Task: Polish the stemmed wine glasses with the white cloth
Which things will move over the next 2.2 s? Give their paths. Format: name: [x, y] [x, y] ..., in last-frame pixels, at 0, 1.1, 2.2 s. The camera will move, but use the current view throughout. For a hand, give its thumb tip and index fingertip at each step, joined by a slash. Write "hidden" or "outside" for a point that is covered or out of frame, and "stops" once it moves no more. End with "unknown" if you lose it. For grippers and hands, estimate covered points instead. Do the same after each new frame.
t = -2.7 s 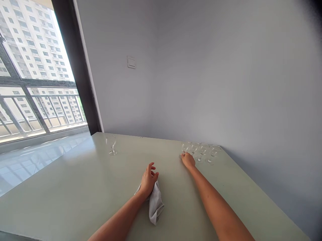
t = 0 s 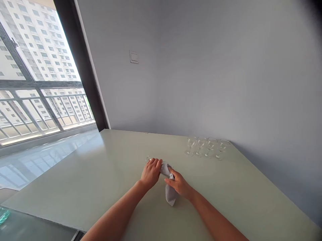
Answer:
clear stemmed wine glass: [156, 165] [167, 172] [160, 164]
white cloth: [170, 185] [176, 184] [175, 155]
left hand: [157, 169]/[163, 163] [167, 174]/[163, 178] [158, 169]/[157, 172]
right hand: [166, 177]/[162, 169] [174, 177]/[172, 173] [174, 170]/[171, 161]

